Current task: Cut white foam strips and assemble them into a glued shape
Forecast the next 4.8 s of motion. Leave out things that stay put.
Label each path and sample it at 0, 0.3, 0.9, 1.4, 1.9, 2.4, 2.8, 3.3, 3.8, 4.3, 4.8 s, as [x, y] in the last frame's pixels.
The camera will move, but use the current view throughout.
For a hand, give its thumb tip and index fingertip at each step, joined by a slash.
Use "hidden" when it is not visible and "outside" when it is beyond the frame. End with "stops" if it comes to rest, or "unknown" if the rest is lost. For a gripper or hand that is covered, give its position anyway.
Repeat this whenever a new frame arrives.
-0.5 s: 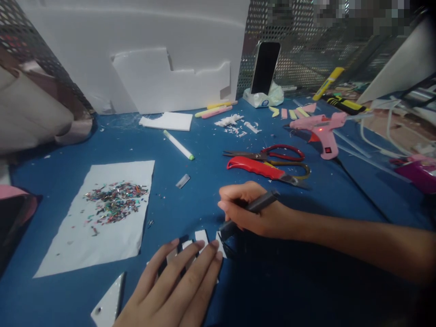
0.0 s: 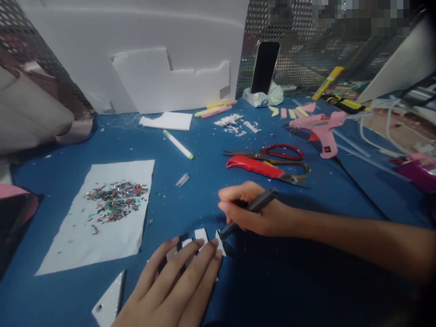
left hand: [205, 298]/[221, 258] [202, 295]/[220, 260] [208, 300]/[220, 258] [208, 301]/[220, 259] [208, 303]/[220, 259] [217, 321]/[220, 258] stops
right hand: [218, 213]/[246, 219] [218, 210]/[246, 217] [216, 216]/[248, 219] [216, 213]/[241, 223] [216, 209]/[237, 223] [216, 204]/[237, 222] [215, 205]/[236, 222] [217, 209]/[240, 226] [215, 216]/[237, 227] [214, 218]/[236, 226] [214, 221]/[237, 225]

